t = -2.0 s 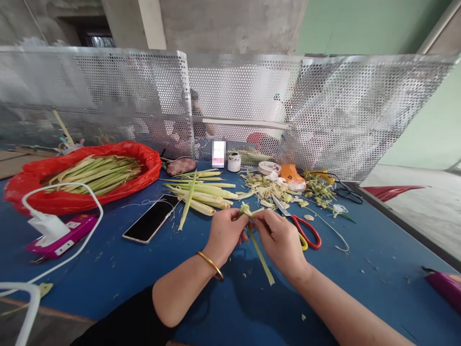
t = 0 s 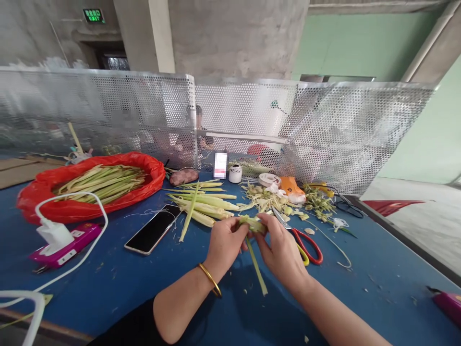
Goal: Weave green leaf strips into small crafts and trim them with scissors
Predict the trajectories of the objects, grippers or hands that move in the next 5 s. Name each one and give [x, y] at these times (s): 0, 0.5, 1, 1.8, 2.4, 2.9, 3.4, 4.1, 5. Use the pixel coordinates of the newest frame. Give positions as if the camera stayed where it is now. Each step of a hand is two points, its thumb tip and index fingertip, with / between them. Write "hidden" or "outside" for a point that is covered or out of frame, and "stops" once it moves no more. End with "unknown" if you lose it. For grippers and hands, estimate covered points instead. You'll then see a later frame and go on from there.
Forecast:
woven green leaf strip craft: [251, 226] [250, 229] [257, 236] [269, 244] [248, 228] [242, 220] [241, 222] [237, 212] [247, 224]
left hand: [248, 224]/[251, 233] [253, 230]/[254, 240] [256, 241]/[260, 253] [275, 252]/[274, 265] [257, 228]/[258, 242] [247, 216]/[252, 220] [250, 213]/[251, 230] [245, 211]/[246, 213] [253, 218]/[249, 228]
right hand: [259, 229]/[255, 222] [261, 231]/[254, 231] [256, 227]/[258, 236] [275, 211]/[280, 219] [262, 233]/[260, 240] [263, 225]/[260, 222] [243, 237]/[244, 267] [234, 251]/[234, 281] [256, 239]/[258, 253]

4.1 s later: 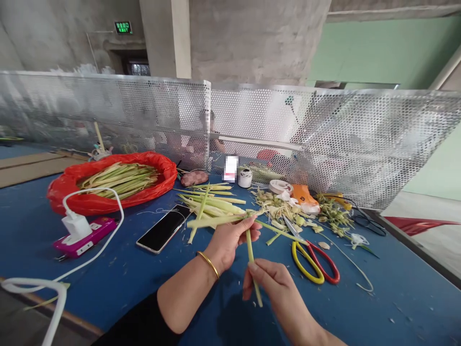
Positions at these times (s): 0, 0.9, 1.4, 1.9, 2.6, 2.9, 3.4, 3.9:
woven green leaf strip craft: [249, 218] [259, 231] [283, 260] [280, 266] [279, 269] [280, 268] [263, 223] [264, 228]
left hand: [258, 217]/[258, 220] [266, 226]/[261, 235] [295, 254]/[294, 281] [289, 254]/[289, 273] [283, 259]/[286, 273] [285, 258]/[286, 273] [270, 229]/[272, 225] [272, 229]/[272, 226]
right hand: [246, 258]/[244, 291] [268, 248]/[270, 263] [274, 237]/[276, 246] [276, 227]/[277, 245] [276, 230]/[273, 227] [278, 227]/[275, 224] [265, 238]/[265, 253] [261, 249]/[266, 268]

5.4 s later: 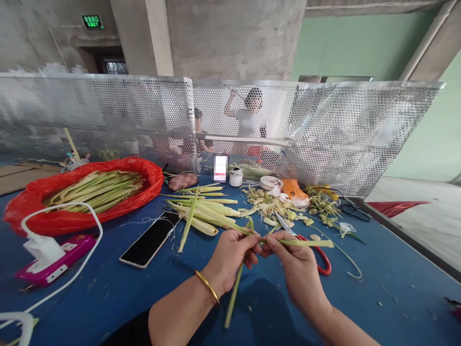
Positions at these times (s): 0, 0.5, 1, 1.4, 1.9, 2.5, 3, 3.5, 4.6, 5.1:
woven green leaf strip craft: [255, 237] [254, 232] [260, 236] [268, 254] [271, 264] [272, 271] [262, 256] [258, 260] [240, 233] [249, 247]
left hand: [262, 232]/[260, 249] [255, 227]/[260, 235] [265, 234]/[270, 247] [271, 250]/[276, 259] [278, 253]/[279, 274] [284, 273]/[285, 293] [271, 243]/[270, 265] [272, 256]/[268, 274] [243, 224]/[252, 231] [258, 227]/[264, 242]
right hand: [267, 237]/[265, 243] [275, 226]/[270, 229] [267, 234]/[264, 248] [267, 237]/[270, 248] [268, 234]/[271, 246] [260, 242]/[269, 254] [267, 249]/[268, 259] [265, 244]/[267, 259] [252, 283]/[247, 284] [262, 263]/[254, 265]

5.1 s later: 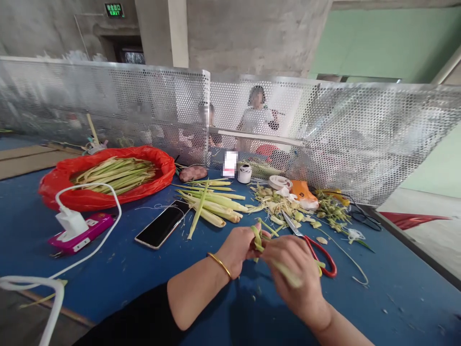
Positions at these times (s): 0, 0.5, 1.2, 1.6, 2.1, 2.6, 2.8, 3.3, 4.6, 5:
woven green leaf strip craft: [257, 239] [270, 245] [272, 235] [259, 226] [274, 240] [270, 237] [266, 233] [256, 221] [266, 230] [267, 232]
left hand: [267, 221]/[271, 237] [280, 241]/[277, 257] [279, 244]/[278, 247] [267, 225]/[262, 234] [278, 245]/[281, 255] [278, 246]/[278, 245] [273, 237]/[272, 237] [263, 224]/[260, 228] [269, 234]/[267, 234] [268, 237]/[269, 233]
right hand: [269, 255]/[262, 256] [274, 233]/[276, 243] [275, 229]/[278, 241] [268, 244]/[264, 239] [280, 232]/[280, 243] [274, 232]/[283, 247] [272, 234]/[280, 246] [281, 238]/[269, 225] [283, 230]/[282, 237] [278, 234]/[281, 248]

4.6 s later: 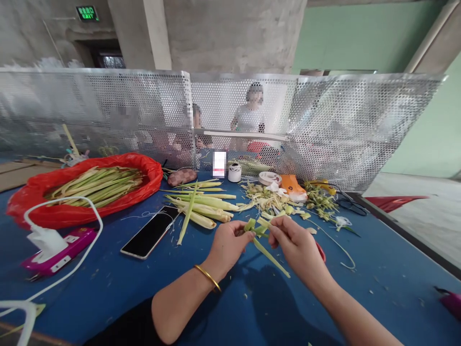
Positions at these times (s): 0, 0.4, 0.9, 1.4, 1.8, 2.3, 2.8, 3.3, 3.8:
woven green leaf strip craft: [254, 229] [255, 230] [255, 230] [258, 233] [260, 236] [278, 276] [273, 260] [260, 240] [244, 219]
left hand: [257, 232]/[256, 232] [256, 235]/[258, 231] [255, 234]/[259, 231] [257, 238]/[261, 241] [258, 243]/[262, 247] [271, 276]/[274, 285] [283, 271]/[272, 285] [271, 244]/[270, 254] [256, 225]/[255, 226]
right hand: [270, 226]/[269, 233] [266, 231]/[269, 244] [261, 233]/[263, 244] [266, 233]/[261, 239] [268, 231]/[259, 229] [265, 214]/[272, 229] [273, 215]/[273, 223] [270, 227]/[270, 235] [268, 228]/[269, 237]

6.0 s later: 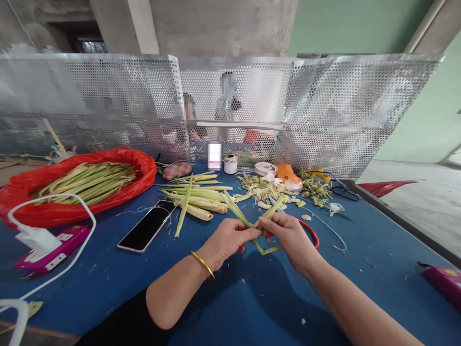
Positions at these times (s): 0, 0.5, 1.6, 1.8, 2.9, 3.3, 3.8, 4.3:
woven green leaf strip craft: [255, 229] [260, 242] [269, 256] [270, 258] [269, 260] [260, 242] [258, 224] [255, 219]
left hand: [264, 230]/[261, 239] [267, 239]/[268, 250] [279, 249]/[262, 269] [280, 253]/[262, 274] [286, 274]/[283, 289] [267, 228]/[273, 251] [262, 221]/[265, 226] [260, 220]/[262, 217]
right hand: [259, 218]/[263, 233] [263, 216]/[267, 229] [257, 225]/[265, 236] [259, 221]/[263, 230] [255, 222]/[258, 233] [262, 217]/[260, 227] [274, 208]/[271, 209] [247, 229]/[252, 249]

